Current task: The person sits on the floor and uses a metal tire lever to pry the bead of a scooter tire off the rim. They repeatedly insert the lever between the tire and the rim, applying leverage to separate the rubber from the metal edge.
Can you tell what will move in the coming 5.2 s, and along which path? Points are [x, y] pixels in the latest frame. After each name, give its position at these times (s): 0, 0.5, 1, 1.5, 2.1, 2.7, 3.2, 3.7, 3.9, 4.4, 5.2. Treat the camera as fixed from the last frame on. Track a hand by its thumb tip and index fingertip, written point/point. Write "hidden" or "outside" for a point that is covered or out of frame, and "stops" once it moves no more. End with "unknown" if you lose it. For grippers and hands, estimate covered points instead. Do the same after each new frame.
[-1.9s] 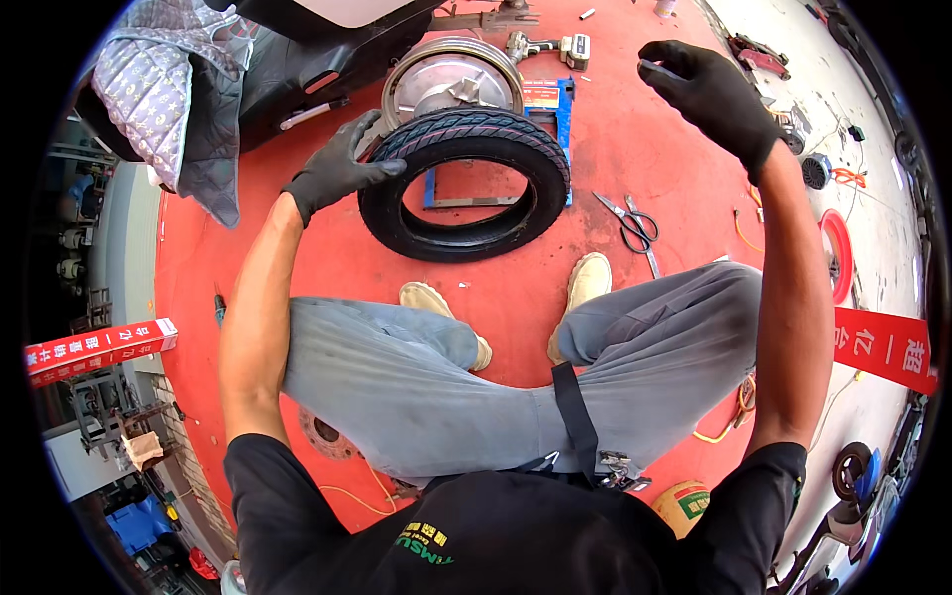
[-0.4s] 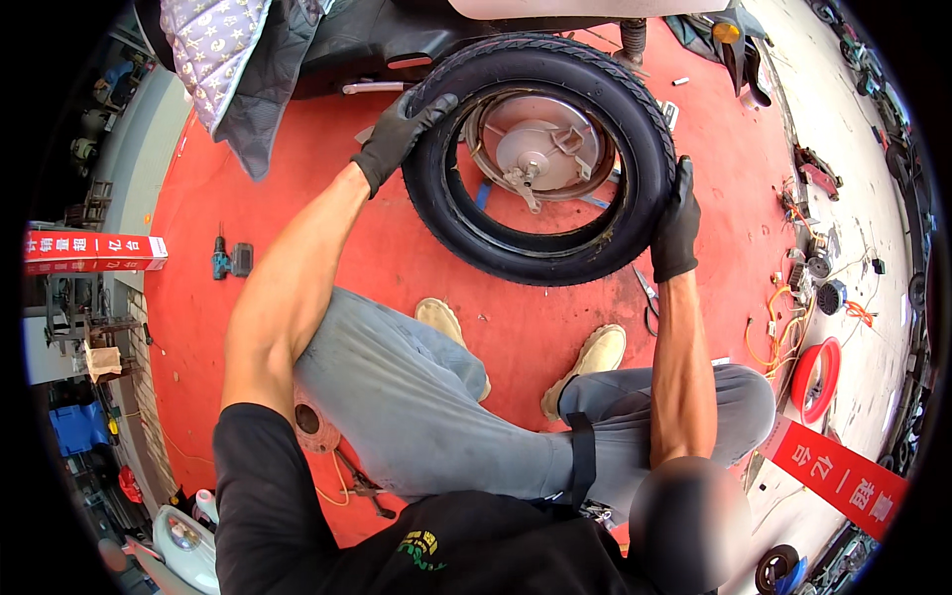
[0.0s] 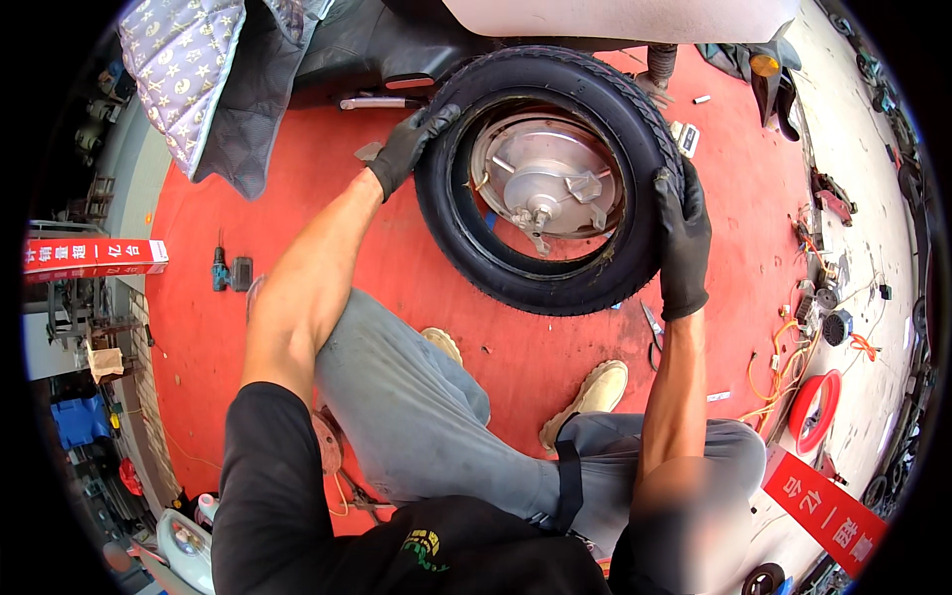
left hand: [448, 109]/[456, 105] [496, 118]/[465, 56] [521, 123]/[498, 38] [530, 116]/[522, 40] [529, 115]/[510, 40] [523, 117]/[486, 44] [509, 124]/[461, 56] [506, 118]/[470, 50] [507, 119]/[471, 50] [523, 122]/[516, 51] [522, 118]/[509, 47]
right hand: [666, 180]/[679, 163] [638, 174]/[672, 148] [648, 183]/[676, 159] [658, 157]/[684, 142] [647, 160]/[676, 141] [648, 152]/[672, 125] [637, 134]/[653, 113] [642, 136]/[660, 106] [641, 129]/[657, 101] [662, 157]/[679, 133] [662, 168]/[676, 154]

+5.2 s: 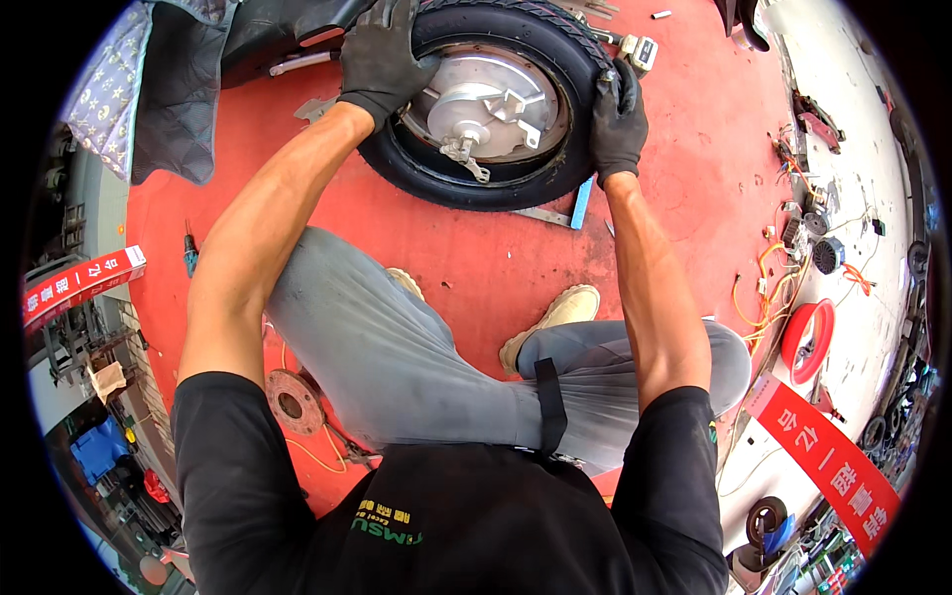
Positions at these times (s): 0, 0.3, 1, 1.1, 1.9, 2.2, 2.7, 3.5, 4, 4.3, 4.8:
black scooter tire: [486, 101] [491, 119] [476, 107] [486, 104] [456, 98] [490, 106] [487, 106] [469, 106] [453, 101] [452, 100] [454, 107]
flat metal tire lever: [690, 324] [690, 324] [690, 324] [690, 324] [674, 326] [676, 336] [798, 352] [433, 170] [402, 139] [406, 134] [443, 189]
left hand: [436, 52]/outside [432, 67]/[398, 1] [420, 75]/[355, 22] [424, 73]/[368, 14] [363, 47]/[355, 27] [415, 41]/[376, 8] [418, 8]/[406, 9] [435, 30]/[428, 10] [438, 25]/[431, 17] [440, 23]/[432, 14] [427, 29]/[422, 18]
right hand: [602, 83]/[620, 68] [618, 114]/[636, 102] [718, 129]/[724, 148] [762, 196]/[760, 213] [654, 319]/[670, 327] [656, 335]/[666, 333] [800, 317]/[792, 292] [455, 199]/[459, 165] [453, 141]/[453, 140] [443, 134]/[446, 137] [434, 204]/[445, 191]

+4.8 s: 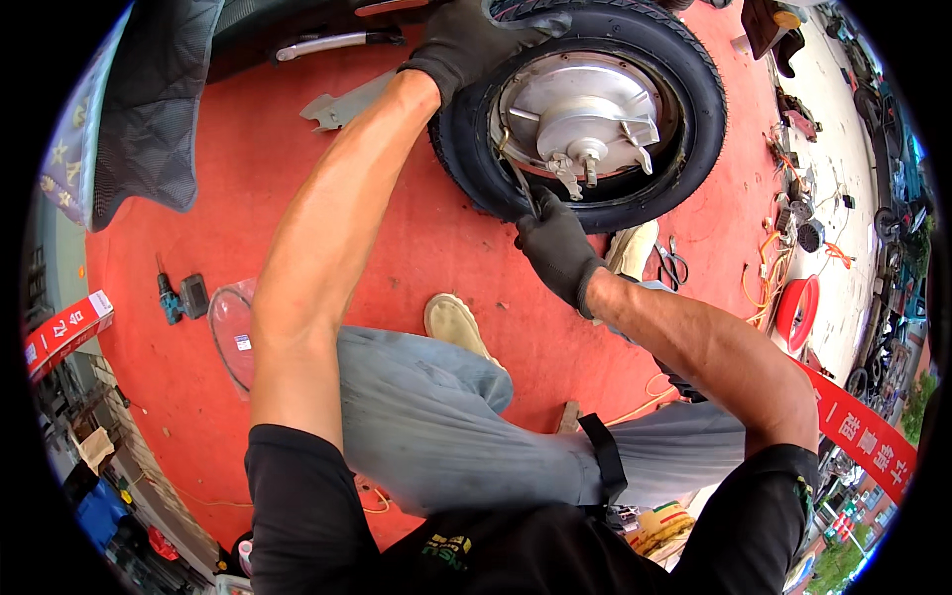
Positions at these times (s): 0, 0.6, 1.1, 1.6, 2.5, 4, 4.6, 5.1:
black scooter tire: [577, 110] [580, 115] [584, 111] [589, 113] [592, 104] [567, 115] [557, 109] [546, 112]
flat metal tire lever: [528, 198] [521, 193] [493, 195] [485, 193] [481, 189] [548, 180] [521, 150] [512, 140]
left hand: [565, 15]/outside [559, 19]/[516, 2] [566, 32]/outside [556, 32]/outside [580, 28]/outside [402, 54]/[401, 52] [417, 118]/[454, 95] [417, 122]/[445, 99]
right hand: [521, 216]/[521, 199] [501, 214]/[499, 219] [473, 220]/[474, 226] [462, 227]/[465, 226] [468, 230]/[469, 231] [581, 176]/[573, 161] [576, 132]/[580, 124] [553, 121]/[558, 117]

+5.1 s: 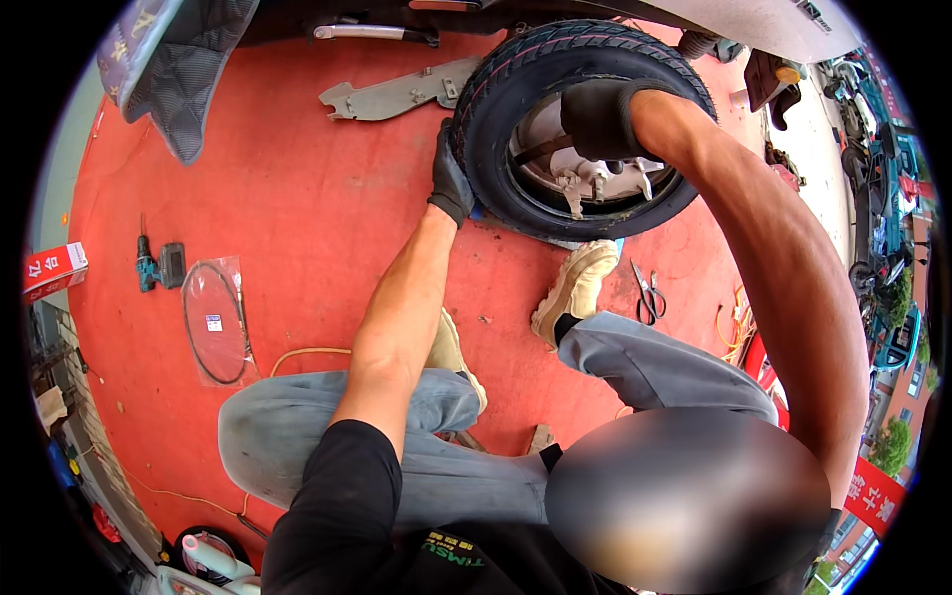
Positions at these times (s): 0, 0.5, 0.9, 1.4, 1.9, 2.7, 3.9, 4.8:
black scooter tire: [583, 131] [606, 138] [617, 135] [625, 130] [649, 133] [622, 140] [591, 132] [594, 131]
flat metal tire lever: [559, 144] [564, 187] [539, 214] [509, 225] [499, 221] [505, 251] [581, 153] [563, 149]
left hand: [448, 124]/[478, 108] [441, 94]/[460, 93] [518, 50]/[514, 45] [490, 59]/[494, 50] [479, 36]/[492, 63] [494, 30]/[492, 55] [447, 115]/[480, 103] [470, 143]/[493, 127]
right hand: [587, 141]/[590, 140] [573, 199]/[572, 203] [517, 229]/[518, 238] [480, 257]/[483, 253] [488, 260]/[493, 253] [498, 300]/[497, 308] [621, 161]/[620, 157] [580, 125]/[580, 125]

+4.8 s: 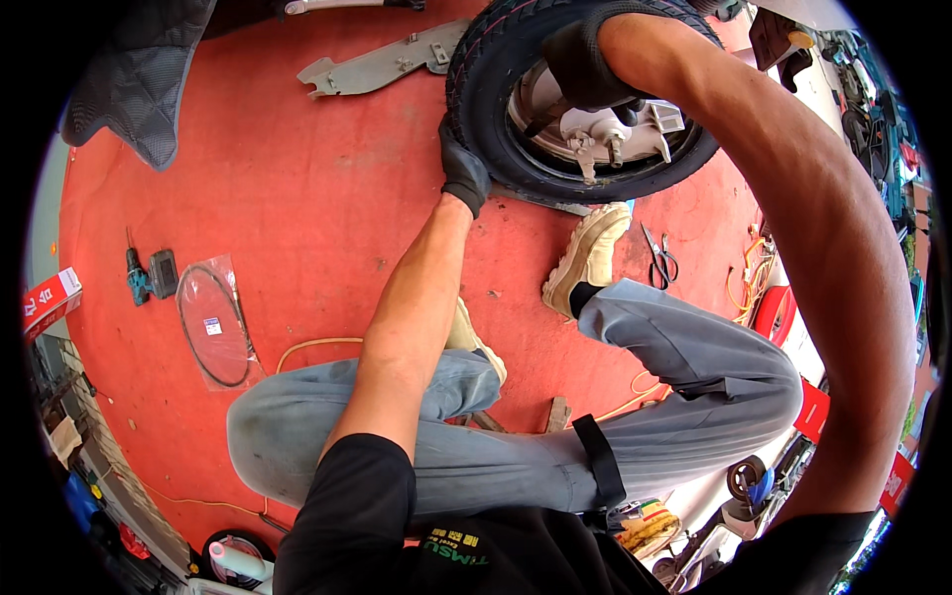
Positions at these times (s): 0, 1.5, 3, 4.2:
black scooter tire: [586, 89] [578, 86] [609, 85] [611, 85]
silver wheel rim with hub motor: [592, 119] [588, 103] [628, 108] [616, 113]
flat metal tire lever: [556, 110] [485, 192] [659, 165] [706, 188]
left hand: [448, 113]/[472, 93] [432, 24]/[450, 19] outside outside
right hand: [574, 84]/[573, 84] [453, 229]/[460, 230] [695, 191]/[694, 187] [743, 258]/[720, 251]

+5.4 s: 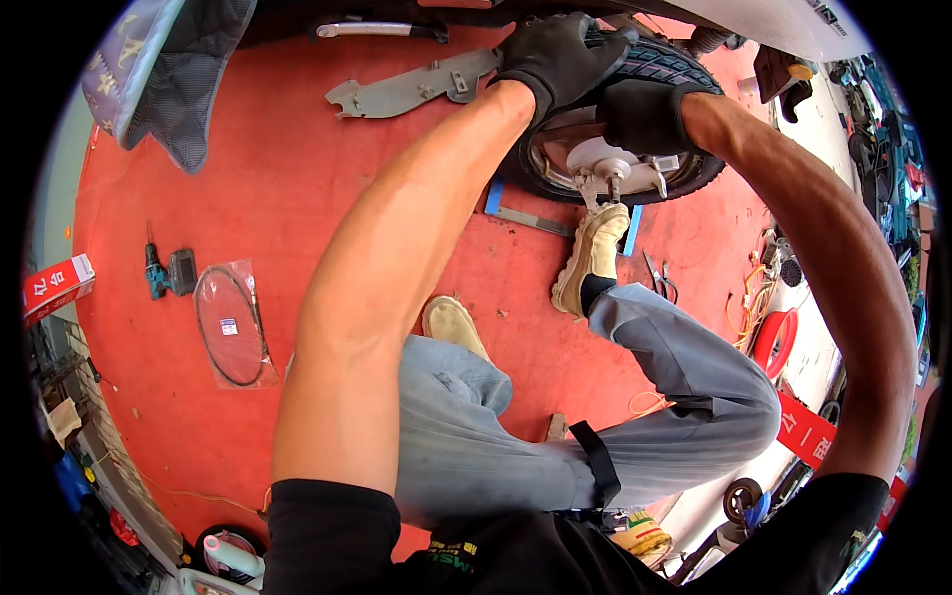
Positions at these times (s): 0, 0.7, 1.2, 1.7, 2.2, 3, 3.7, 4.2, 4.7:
black scooter tire: [610, 119] [621, 115] [620, 123] [615, 121] [618, 123] [633, 125] [637, 122] [611, 113] [609, 112]
silver wheel rim with hub motor: [601, 152] [612, 146] [606, 147] [600, 144] [605, 150] [619, 153] [622, 150] [600, 143] [599, 144]
flat metal tire lever: [583, 125] [475, 179] [446, 193] [435, 178] [483, 227] [529, 167] [502, 154] [475, 142] [502, 150]
left hand: [628, 40]/[596, 31] [621, 37]/[600, 29] [578, 31]/[571, 20] [576, 26]/[560, 16] [586, 38]/[572, 17] [614, 80]/[596, 17] [627, 75]/[610, 8] [503, 89]/[534, 28] [510, 98]/[534, 30]
right hand: [622, 132]/[604, 130] [418, 197]/[421, 199] [407, 196]/[403, 203] [407, 167]/[393, 174] [476, 224]/[445, 220] [524, 170]/[508, 183] [484, 143]/[476, 166] [452, 108]/[436, 134] [481, 117]/[464, 148]

